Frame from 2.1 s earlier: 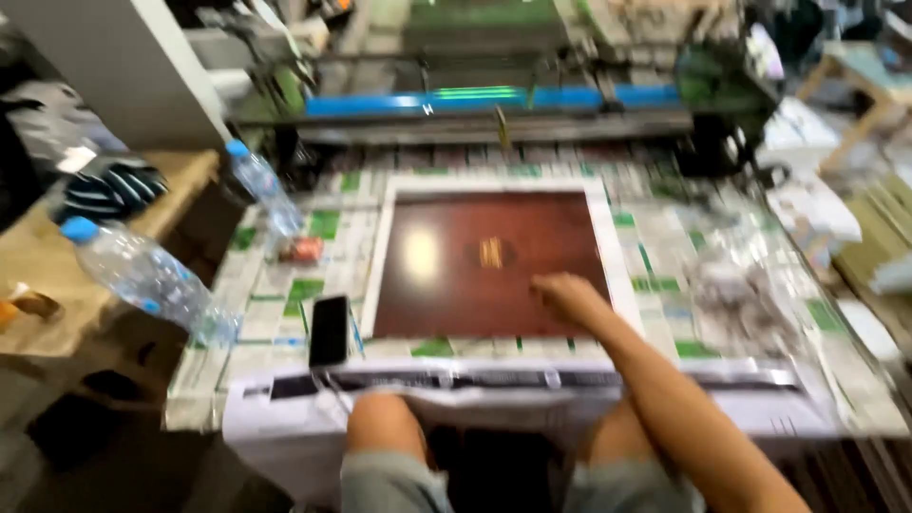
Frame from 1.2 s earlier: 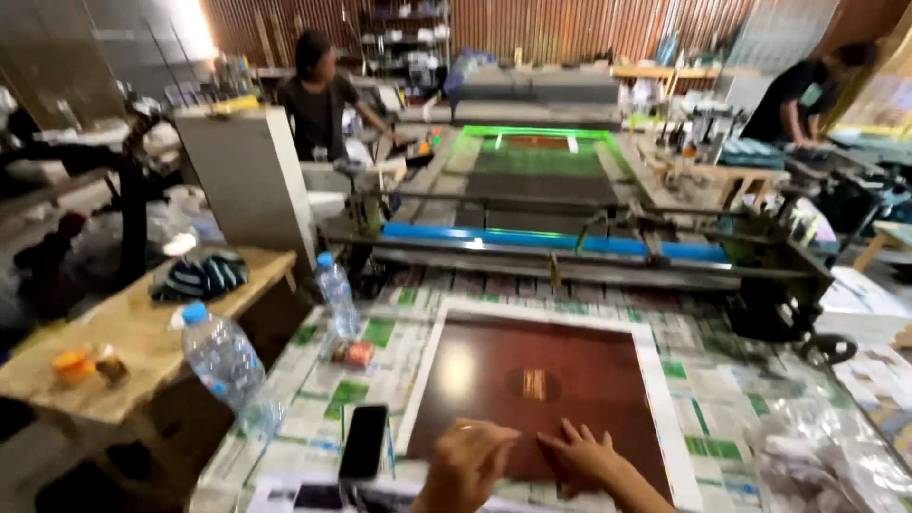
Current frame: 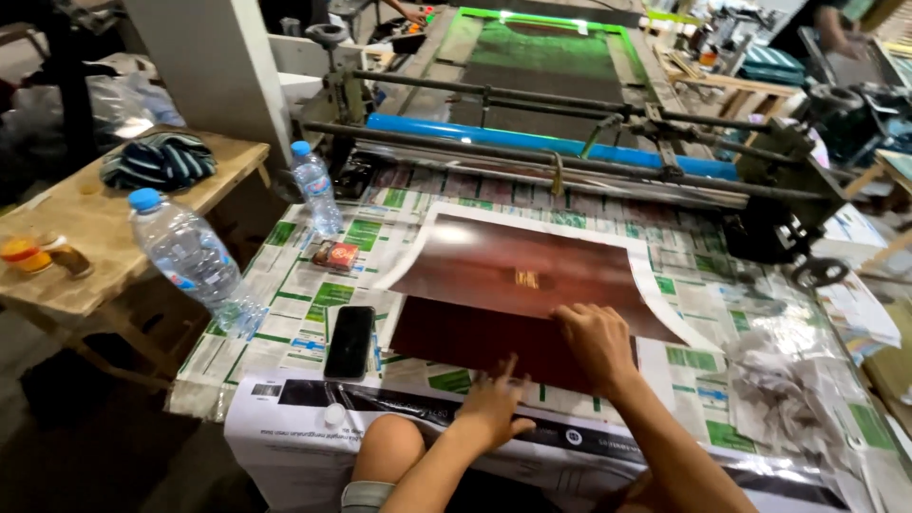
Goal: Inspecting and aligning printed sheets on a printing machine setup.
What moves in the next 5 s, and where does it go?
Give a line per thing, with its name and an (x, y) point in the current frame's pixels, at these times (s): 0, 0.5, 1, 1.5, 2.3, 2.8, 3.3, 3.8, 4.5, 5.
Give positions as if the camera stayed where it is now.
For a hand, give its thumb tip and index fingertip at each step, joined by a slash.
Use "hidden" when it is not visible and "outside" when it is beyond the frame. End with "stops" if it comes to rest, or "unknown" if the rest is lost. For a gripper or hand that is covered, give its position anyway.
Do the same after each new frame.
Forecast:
maroon printed sheet: (527, 276) (533, 239) (513, 198) (516, 124) stops
maroon printed sheet: (484, 342) (486, 337) (510, 281) (520, 289) (530, 265) (525, 247) (524, 224) (522, 209) (527, 128) (527, 128)
maroon printed sheet: hidden hidden hidden hidden hidden hidden (517, 303) (514, 278) (521, 288) (529, 267)
left hand: (531, 424)/(526, 381) (531, 418)/(512, 367) (529, 413)/(510, 365) (492, 370)/(495, 339) (519, 409)/(514, 370) (518, 408)/(514, 369) (519, 404)/(514, 367) (517, 398)/(512, 369) (506, 363)/(508, 347) (522, 405)/(524, 373)
right hand: (560, 333)/(550, 326) (519, 350)/(526, 316) (516, 301)/(527, 269) (522, 353)/(529, 302) (544, 362)/(534, 331) (526, 350)/(534, 316) (527, 317)/(535, 286) (524, 299)/(534, 270) (549, 405)/(533, 334) (574, 318)/(562, 304)

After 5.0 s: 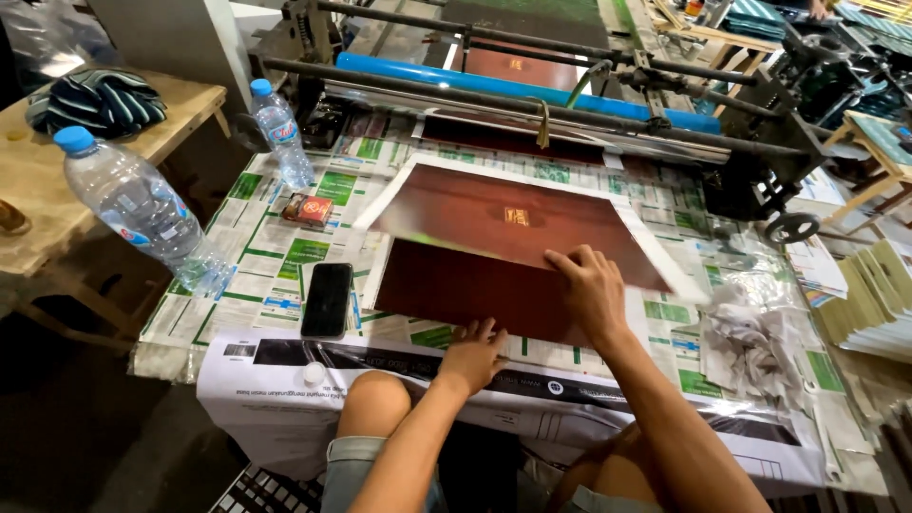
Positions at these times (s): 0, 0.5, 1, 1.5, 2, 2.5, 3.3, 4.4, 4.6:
maroon printed sheet: (516, 218) (519, 213) (509, 191) (504, 174) (505, 154) (541, 46) stops
maroon printed sheet: (477, 288) (480, 287) (483, 286) (500, 264) (502, 242) (508, 244) (520, 229) (512, 177) (512, 173)
left hand: (503, 359)/(505, 328) (502, 359)/(502, 334) (502, 358)/(501, 330) (500, 354)/(499, 327) (490, 337)/(493, 310) (489, 317)/(492, 298) (509, 370)/(511, 335) (505, 360)/(505, 324) (500, 355)/(503, 327)
right hand: (558, 272)/(546, 258) (518, 327)/(526, 288) (511, 294)/(521, 262) (508, 277)/(518, 246) (506, 256)/(519, 226) (534, 347)/(521, 288) (514, 342)/(522, 298) (509, 268)/(521, 239) (510, 262)/(523, 233)

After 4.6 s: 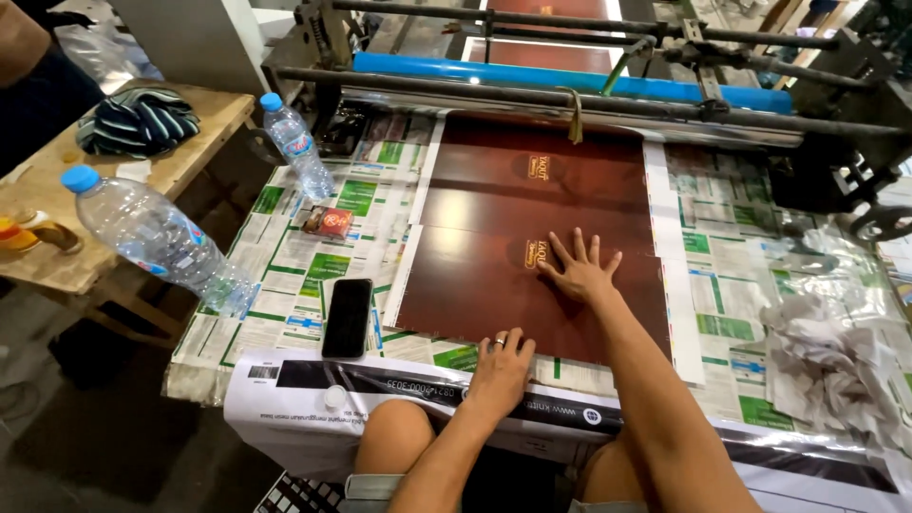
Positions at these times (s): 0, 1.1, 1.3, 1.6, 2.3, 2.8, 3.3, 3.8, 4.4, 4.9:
maroon printed sheet: (534, 262) (538, 253) (544, 233) (546, 236) (541, 192) (539, 175) (542, 152) (542, 152) (542, 152) hidden
maroon printed sheet: hidden (484, 312) (489, 318) (497, 331) (510, 301) (528, 277) (532, 254) (533, 256) (536, 227) (536, 199)
maroon printed sheet: hidden hidden hidden hidden hidden hidden hidden (466, 319) (488, 311) (505, 305)
left hand: (525, 372)/(528, 342) (533, 351)/(542, 325) (536, 378)/(530, 339) (531, 380)/(527, 343) (529, 377)/(525, 346) (529, 377)/(523, 345) (504, 350)/(514, 320) (526, 347)/(535, 323) (531, 379)/(530, 341) (531, 375)/(530, 340)
right hand: (537, 266)/(552, 233) (563, 313)/(544, 291) (578, 306)/(558, 288) (559, 348)/(555, 306) (540, 296)/(553, 262) (536, 278)/(550, 244) (534, 268)/(553, 233) (577, 342)/(555, 305) (546, 349)/(551, 304) (541, 305)/(551, 270)

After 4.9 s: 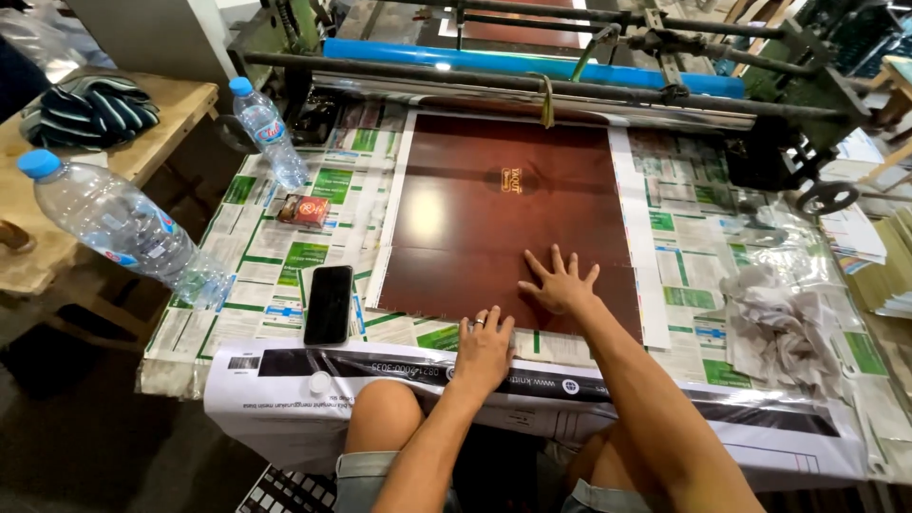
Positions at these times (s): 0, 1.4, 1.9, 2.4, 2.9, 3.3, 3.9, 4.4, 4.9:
maroon printed sheet: (512, 181) (517, 139) (517, 139) (517, 139) hidden hidden hidden hidden hidden
maroon printed sheet: (484, 285) (512, 240) (524, 217) (522, 201) (523, 174) (518, 159) (519, 139) stops
maroon printed sheet: hidden hidden (472, 334) (490, 313) (505, 277) (508, 239) (505, 228) (515, 236) (512, 223)
left hand: (511, 351)/(510, 317) (498, 313)/(499, 291) (516, 357)/(515, 320) (515, 356)/(513, 320) (514, 353)/(513, 317) (514, 351)/(512, 315) (491, 324)/(497, 297) (524, 339)/(525, 309) (518, 355)/(517, 320)
right hand: (518, 285)/(527, 252) (547, 335)/(530, 281) (559, 314)/(546, 277) (523, 312)/(529, 274) (521, 273)/(530, 242) (516, 254)/(527, 225) (514, 265)/(531, 226) (567, 273)/(544, 256) (530, 328)/(532, 285)

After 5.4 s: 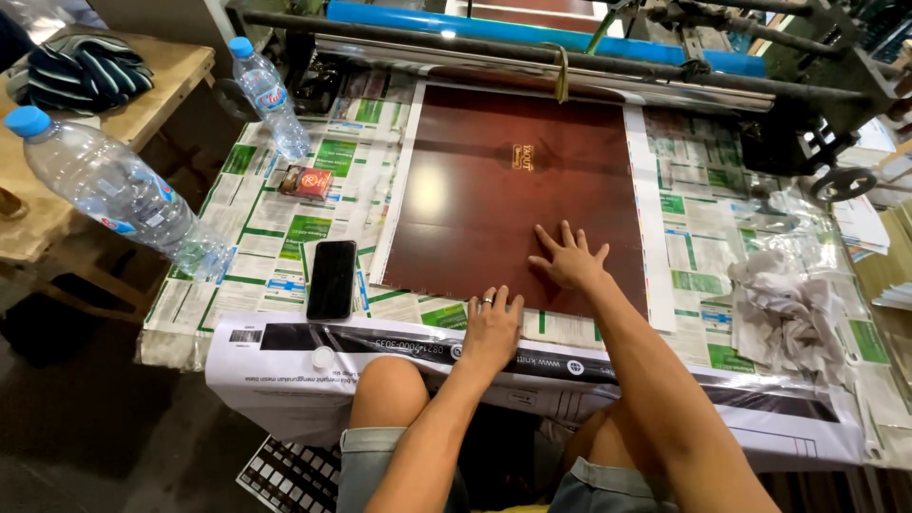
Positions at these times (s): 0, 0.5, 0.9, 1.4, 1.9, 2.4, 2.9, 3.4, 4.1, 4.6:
maroon printed sheet: (523, 158) (527, 124) (532, 104) (532, 104) (532, 104) (532, 104) hidden hidden hidden hidden
maroon printed sheet: (492, 261) (521, 225) (524, 208) (530, 220) (531, 190) (528, 168) (525, 142) (524, 119) (529, 100) (529, 100)
maroon printed sheet: hidden hidden hidden hidden (468, 275) (491, 266) (507, 249) (517, 214) (520, 204) (521, 174)
maroon printed sheet: hidden hidden hidden hidden hidden hidden hidden hidden (525, 283) (472, 273)
left hand: (518, 328)/(519, 295) (520, 328)/(521, 293) (508, 316)/(514, 286) (500, 300)/(514, 279) (523, 328)/(516, 294) (515, 322)/(514, 297) (518, 321)/(514, 297) (513, 315)/(511, 293) (513, 287)/(509, 261) (526, 325)/(513, 288)
right hand: (530, 260)/(538, 228) (526, 233)/(537, 202) (525, 220)/(540, 190) (554, 322)/(537, 267) (561, 278)/(550, 253) (542, 282)/(546, 248) (539, 251)/(545, 220) (531, 227)/(540, 196) (564, 293)/(545, 260) (554, 304)/(544, 253)

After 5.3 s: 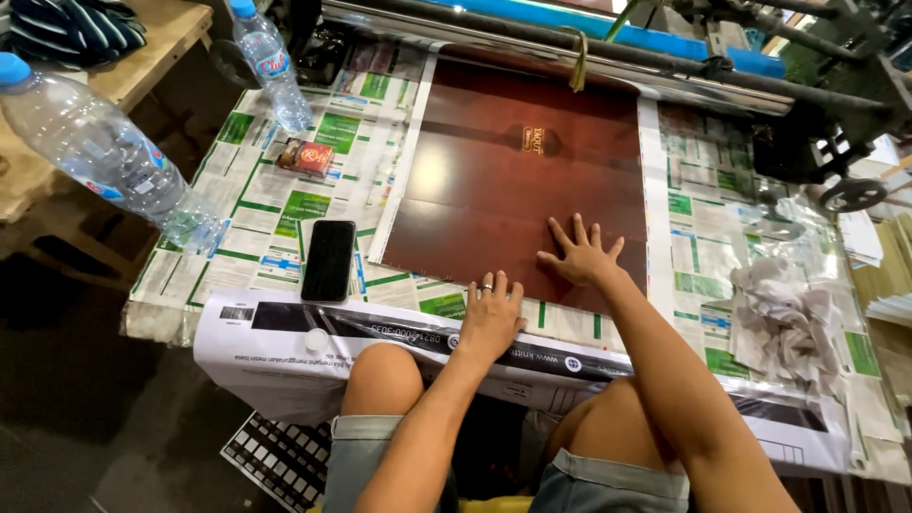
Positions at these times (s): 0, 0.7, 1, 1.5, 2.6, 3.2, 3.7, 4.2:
maroon printed sheet: (534, 143) (533, 117) (545, 105) (545, 105) (545, 105) hidden hidden hidden
maroon printed sheet: (492, 245) (527, 208) (535, 207) (579, 223) (538, 165) (541, 124) (554, 101) (554, 101)
maroon printed sheet: hidden hidden hidden (547, 300) (495, 266) (523, 220) (532, 204) (541, 214)
left hand: (524, 321)/(515, 283) (520, 320)/(518, 285) (496, 300)/(496, 269) (516, 285)/(525, 259) (523, 339)/(514, 296) (512, 330)/(507, 291) (489, 273)/(493, 254) (499, 287)/(501, 275)
right hand: (537, 256)/(551, 221) (536, 226)/(554, 192) (532, 237)/(554, 201) (572, 271)/(559, 263) (539, 278)/(554, 241) (535, 223)/(553, 190) (544, 271)/(558, 228) (579, 329)/(565, 278)

